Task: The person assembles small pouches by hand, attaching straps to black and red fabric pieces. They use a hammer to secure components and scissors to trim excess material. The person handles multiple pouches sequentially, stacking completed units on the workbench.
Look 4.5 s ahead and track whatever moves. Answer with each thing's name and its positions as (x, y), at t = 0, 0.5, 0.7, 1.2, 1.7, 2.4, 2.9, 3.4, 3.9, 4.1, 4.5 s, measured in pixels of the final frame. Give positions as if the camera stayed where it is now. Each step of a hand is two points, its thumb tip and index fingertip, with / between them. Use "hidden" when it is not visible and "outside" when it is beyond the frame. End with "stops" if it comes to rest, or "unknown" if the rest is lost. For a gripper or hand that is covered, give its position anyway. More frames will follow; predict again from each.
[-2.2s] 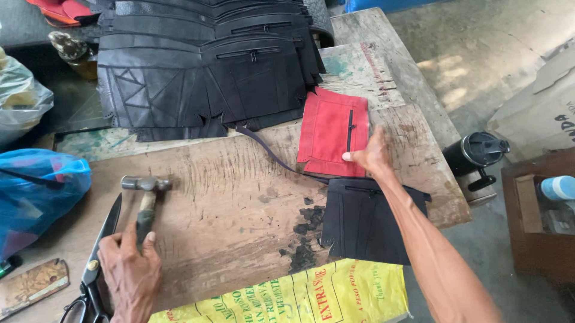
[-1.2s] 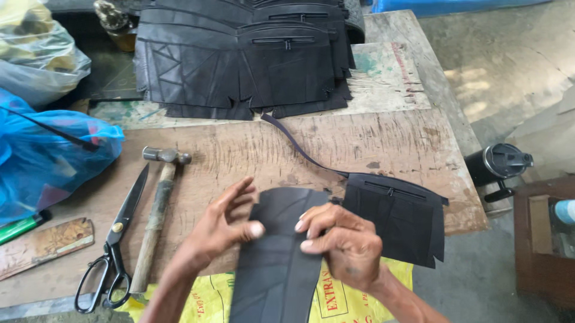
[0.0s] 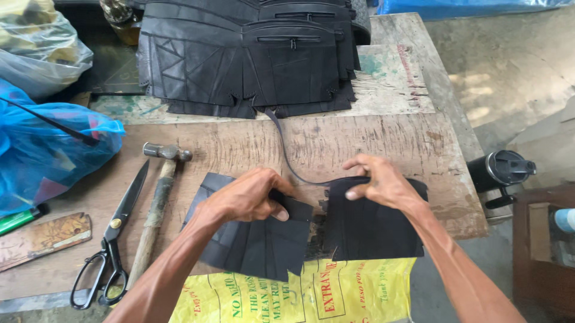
black leather panel with red lining: (249, 229) (228, 251) (215, 289) (182, 315) (219, 240) (244, 237) (255, 237) (257, 237) (253, 233) stops
black zippered panel with strap: (375, 219) (367, 218) (359, 191) (340, 217) (347, 211) (351, 226) (360, 231) (361, 234) stops
left hand: (282, 218)/(293, 197) (272, 229)/(272, 220) (256, 261)/(252, 254) (236, 296)/(242, 280) (259, 209)/(265, 196) (288, 208)/(290, 204) (300, 210)/(307, 203) stops
right hand: (350, 196)/(348, 173) (345, 202)/(351, 191) (356, 157)/(356, 142) (298, 198)/(306, 181) (313, 178)/(326, 173) (318, 203)/(314, 192) (324, 210)/(322, 198) (324, 209)/(323, 205) (324, 210)/(321, 205) (323, 211)/(322, 205) (327, 216)/(322, 204)

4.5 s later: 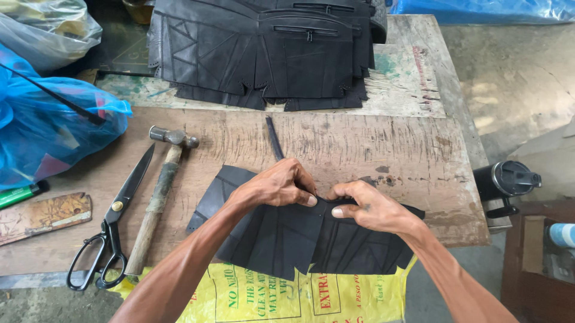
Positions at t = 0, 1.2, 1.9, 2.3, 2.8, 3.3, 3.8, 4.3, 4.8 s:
left hand: (310, 203)/(313, 195) (312, 205)/(315, 197) (309, 208)/(313, 198) (309, 206)/(312, 197) (311, 205)/(316, 195) (305, 208)/(311, 192) (301, 203)/(309, 186) (295, 202)/(302, 185) (294, 200)/(303, 185)
right hand: (334, 214)/(329, 200) (333, 214)/(328, 204) (327, 212)/(328, 210) (334, 205)/(322, 187) (325, 208)/(326, 185) (323, 207)/(329, 182) (322, 206)/(323, 197) (321, 204)/(321, 193) (317, 204)/(319, 196)

